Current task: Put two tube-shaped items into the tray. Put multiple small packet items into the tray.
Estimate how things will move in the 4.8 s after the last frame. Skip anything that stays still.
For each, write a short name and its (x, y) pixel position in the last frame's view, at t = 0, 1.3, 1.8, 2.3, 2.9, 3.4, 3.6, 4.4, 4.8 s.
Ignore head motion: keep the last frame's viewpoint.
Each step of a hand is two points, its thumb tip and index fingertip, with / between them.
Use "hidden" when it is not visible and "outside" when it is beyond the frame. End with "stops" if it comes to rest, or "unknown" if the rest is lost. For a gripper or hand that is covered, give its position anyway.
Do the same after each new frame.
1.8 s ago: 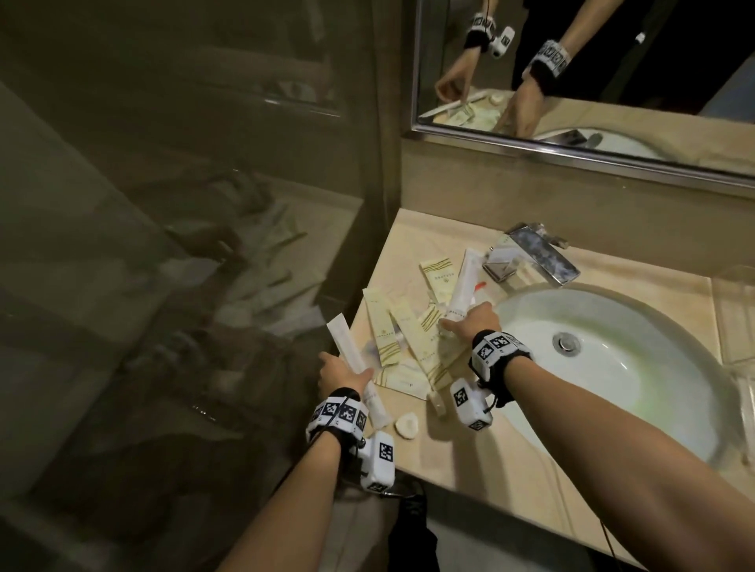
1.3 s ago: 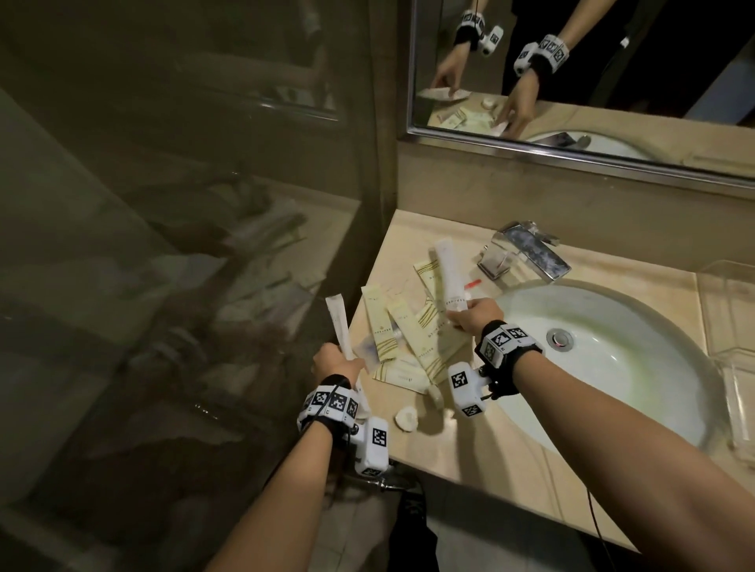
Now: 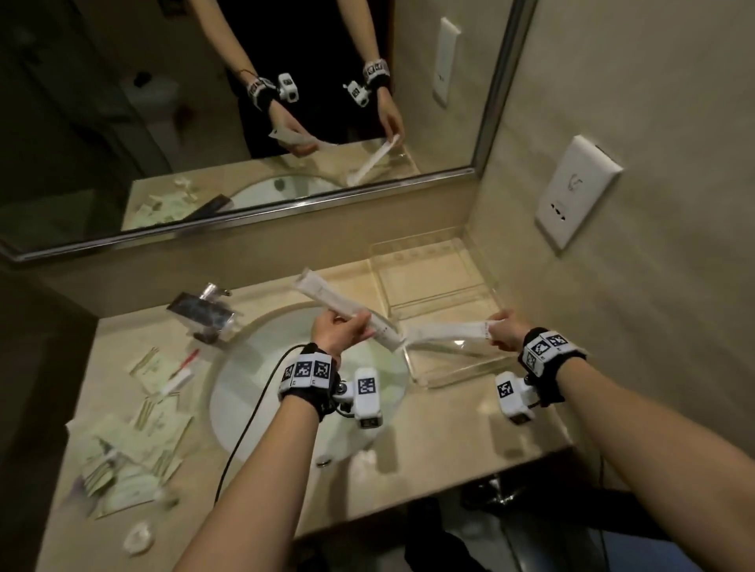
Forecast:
long white tube-shaped packet: (350, 309) (398, 318) (450, 361) (457, 362) (453, 364) (472, 357) stops
long white tube-shaped packet: (451, 331) (467, 352) (467, 352) (467, 352) (467, 352) hidden hidden hidden hidden
left hand: (368, 315)/(362, 314) (423, 308)/(419, 317) (422, 333)/(416, 325) (431, 357)/(440, 347) (431, 357)/(431, 345) (337, 352)/(337, 346) (284, 386)/(283, 383) (97, 499)/(95, 494) (90, 469)/(96, 461)
right hand: (495, 331)/(484, 332) (432, 311)/(430, 309) (477, 338)/(472, 338) (487, 340)/(481, 338) (484, 338)/(479, 333) (378, 313)/(377, 313) (320, 338)/(321, 339) (151, 438)/(161, 416) (157, 435)/(174, 412)

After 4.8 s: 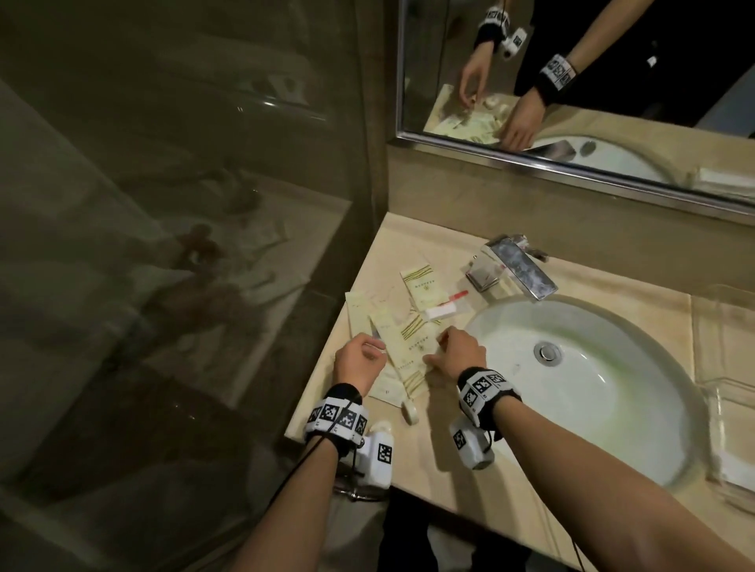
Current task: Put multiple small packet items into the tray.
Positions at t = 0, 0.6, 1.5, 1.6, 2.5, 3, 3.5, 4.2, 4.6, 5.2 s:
pale yellow striped flat sachet: (422, 335) (464, 298) (497, 280) (517, 274) outside outside outside outside hidden hidden
pale yellow striped flat sachet: (425, 287) (420, 283) (431, 257) (447, 247) (720, 369) (689, 384) (678, 389) outside (751, 428) (733, 439)
left hand: (377, 355)/(382, 351) (423, 288)/(409, 265) (436, 259)/(425, 254) (454, 250)/(445, 241) outside/(736, 359) (722, 383)/(714, 381) (709, 387)/(699, 384) outside outside (752, 446)/outside
right hand: (424, 356)/(440, 342) (471, 297)/(482, 301) (504, 286)/(508, 289) (527, 281)/(528, 284) outside outside outside outside outside outside

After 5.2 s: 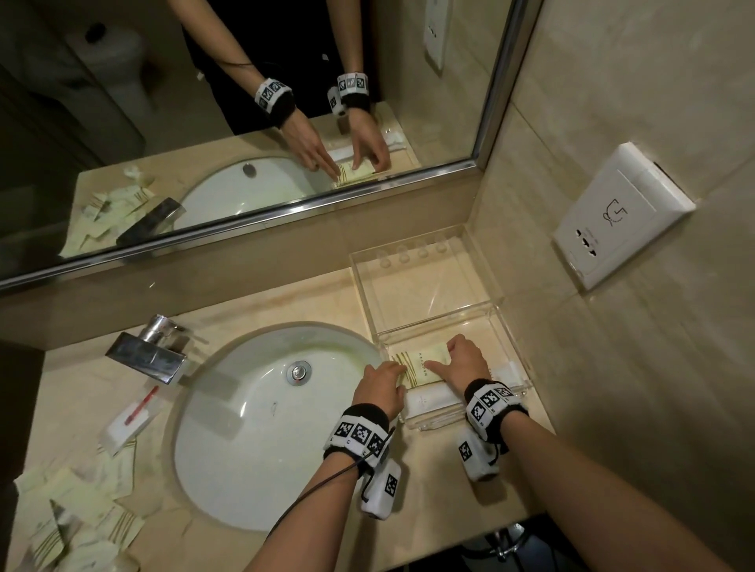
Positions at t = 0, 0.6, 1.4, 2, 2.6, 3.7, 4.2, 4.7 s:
long pale yellow striped packet: hidden hidden hidden outside outside (280, 403) (445, 352) (435, 343)
long pale yellow striped packet: hidden hidden hidden outside (16, 509) (255, 326) (333, 344) (338, 352)
left hand: (399, 382)/(406, 363) (400, 374)/(407, 354) (116, 497)/(129, 485) (26, 568)/outside (40, 544)/(14, 552) (278, 359)/(263, 356) (349, 361)/(341, 367) (355, 364)/(348, 368)
right hand: (425, 363)/(448, 349) (437, 361)/(442, 348) (193, 418)/(193, 415) (87, 537)/(103, 506) (92, 516)/(106, 506) (371, 336)/(381, 325) (460, 333)/(481, 325) (456, 335)/(471, 326)

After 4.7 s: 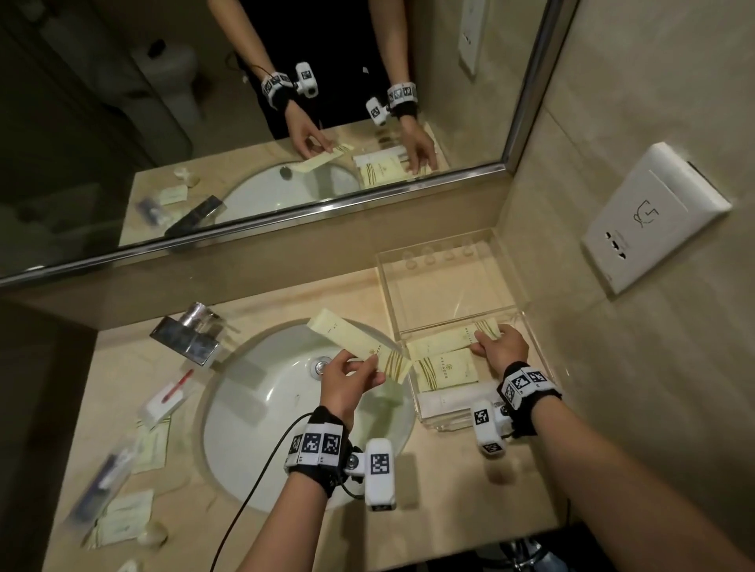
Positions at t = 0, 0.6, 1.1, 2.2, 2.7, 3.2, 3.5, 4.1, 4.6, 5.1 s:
long pale yellow striped packet: (360, 346) (368, 344) (387, 340) (453, 343) (454, 342) (469, 335) stops
left hand: (376, 357)/(369, 362) (384, 358)/(377, 362) (407, 353)/(396, 352) (422, 363)/(427, 352) (421, 365)/(428, 353) (372, 368)/(376, 367) (261, 417)/(268, 416) (90, 568)/(97, 558) (94, 554)/(99, 512) (109, 541)/(105, 505)
right hand: (478, 338)/(494, 330) (447, 371)/(467, 356) (434, 342)/(441, 342) (480, 341)/(498, 335) (487, 342)/(501, 335) (404, 328)/(410, 325) (302, 366)/(302, 361) (144, 481)/(151, 475) (146, 469)/(131, 446) (162, 478)/(150, 468)

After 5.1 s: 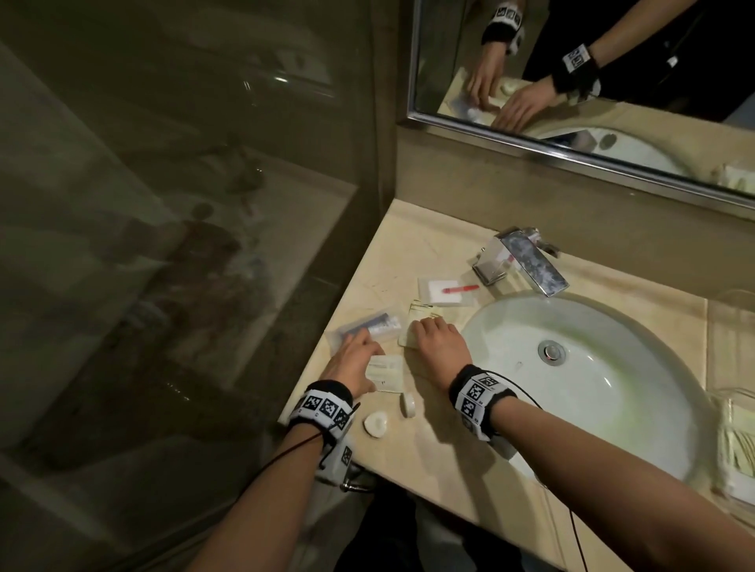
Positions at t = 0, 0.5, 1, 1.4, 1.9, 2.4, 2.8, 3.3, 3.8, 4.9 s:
small cream striped packet: (420, 324) (445, 321) (597, 322) outside outside (752, 429) outside hidden hidden hidden
small cream striped packet: (381, 374) (384, 339) (512, 315) (666, 384) (690, 420) (698, 419) (701, 411) (745, 428) (740, 424) (727, 419)
left hand: (377, 387)/(383, 356) (381, 343)/(373, 332) (581, 317)/(556, 305) (730, 399)/outside outside outside outside/(752, 433) outside outside outside
right hand: (429, 365)/(426, 350) (455, 326)/(452, 317) (641, 327)/(640, 312) outside outside outside outside outside outside outside

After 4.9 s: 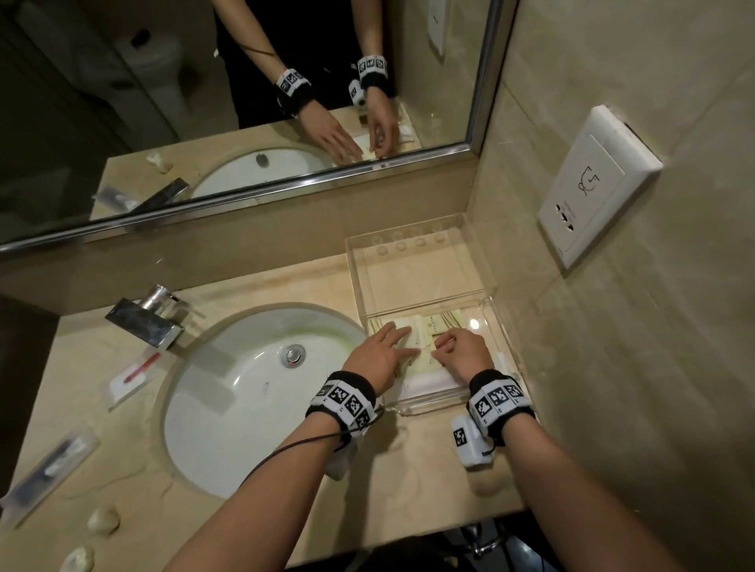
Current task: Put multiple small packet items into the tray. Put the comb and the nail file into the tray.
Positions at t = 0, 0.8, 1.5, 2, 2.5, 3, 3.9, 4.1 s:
dark comb in translucent wrapper: (50, 474) (50, 474) (50, 474) (50, 474) (50, 474) (52, 467) (33, 465) (36, 448)
red nail file in white packet: (132, 377) (132, 377) (132, 377) (132, 377) (132, 377) (128, 383) (111, 395) (127, 392)
left hand: (379, 365)/(419, 347) (375, 361)/(411, 328) (368, 341)/(379, 324) (175, 403)/(188, 393) (19, 510)/(15, 493) (17, 505)/(5, 478) (21, 479)/(1, 480) (19, 470)/(1, 465)
right hand: (433, 356)/(436, 350) (430, 359)/(435, 347) (419, 327)/(423, 322) (226, 369)/(225, 368) (108, 419)/(110, 398) (121, 387)/(122, 368) (91, 405)/(119, 390) (107, 401)/(133, 387)

